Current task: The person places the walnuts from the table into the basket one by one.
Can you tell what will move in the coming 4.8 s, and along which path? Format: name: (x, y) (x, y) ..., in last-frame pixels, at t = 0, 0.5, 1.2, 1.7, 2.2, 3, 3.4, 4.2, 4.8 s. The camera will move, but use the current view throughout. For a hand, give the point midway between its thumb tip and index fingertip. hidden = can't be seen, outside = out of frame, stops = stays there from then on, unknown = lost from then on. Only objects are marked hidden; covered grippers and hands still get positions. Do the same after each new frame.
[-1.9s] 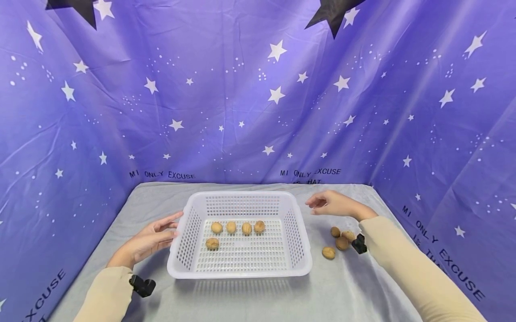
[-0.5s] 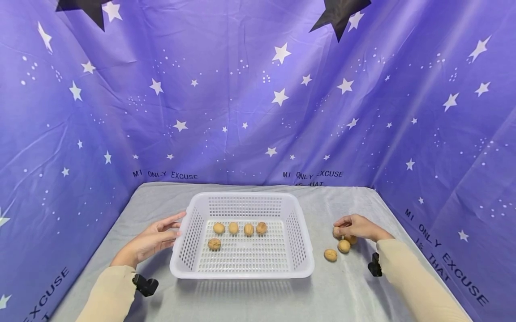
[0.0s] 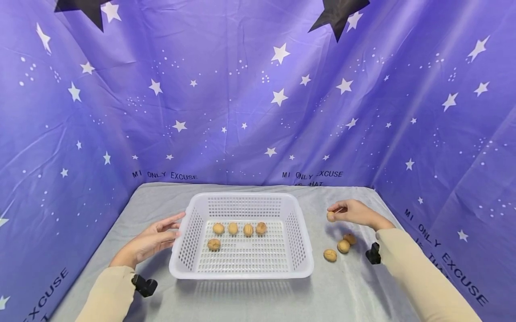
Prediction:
walnut: (331, 216) (306, 205) (256, 220) (232, 239) (229, 245) stops
right hand: (333, 215) (308, 206) (256, 222) (232, 241) (228, 247) (233, 236) (247, 223) (311, 212) (348, 230)

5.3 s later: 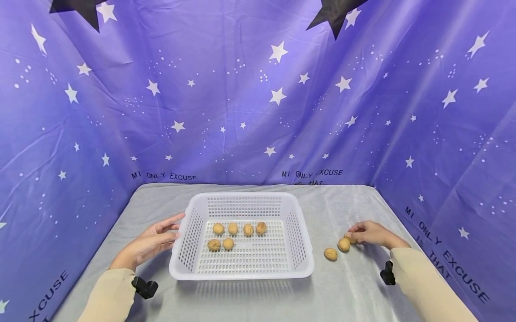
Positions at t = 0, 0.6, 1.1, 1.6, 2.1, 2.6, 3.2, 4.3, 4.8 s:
walnut: (351, 238) (351, 230) (334, 214) (302, 207) (270, 213) (247, 234) (243, 244) stops
right hand: (354, 237) (354, 229) (337, 213) (305, 207) (270, 215) (248, 238) (244, 246) (251, 229) (278, 215)

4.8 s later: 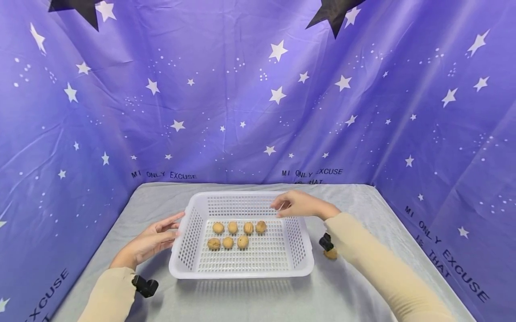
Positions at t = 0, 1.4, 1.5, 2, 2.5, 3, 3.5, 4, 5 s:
walnut: hidden (343, 244) (344, 244) (344, 241) (334, 220) (312, 207) (285, 212) (264, 229) (258, 241)
right hand: (278, 214) (344, 242) (345, 243) (345, 240) (335, 220) (313, 208) (286, 215) (266, 233) (259, 244)

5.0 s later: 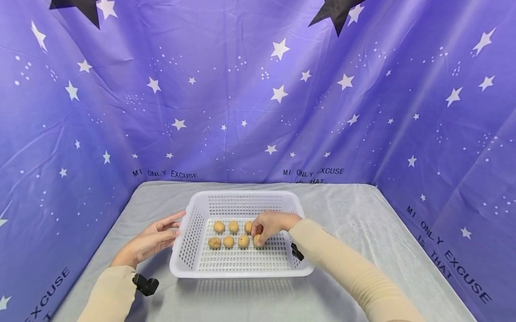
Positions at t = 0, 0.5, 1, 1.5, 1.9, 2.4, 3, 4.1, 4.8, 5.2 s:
walnut: (331, 253) (331, 253) (331, 253) (331, 253) (331, 253) (331, 253) (331, 253) (330, 227) (296, 211) (266, 222)
right hand: (260, 244) (259, 241) (265, 225) (289, 216) (316, 217) (334, 241) (337, 253) (334, 228) (300, 211) (268, 222)

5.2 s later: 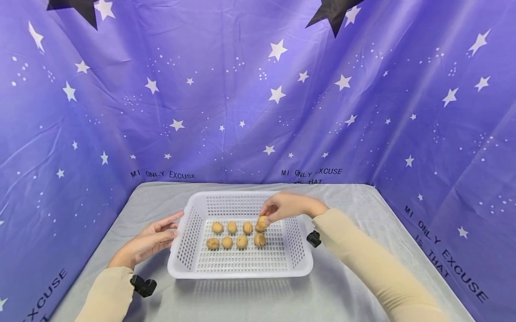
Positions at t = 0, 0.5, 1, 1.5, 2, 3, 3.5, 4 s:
walnut: (264, 222) (234, 245) (226, 258) stops
right hand: (266, 223) (236, 246) (227, 260) (227, 260) (229, 253) (281, 223) (310, 220) (323, 226)

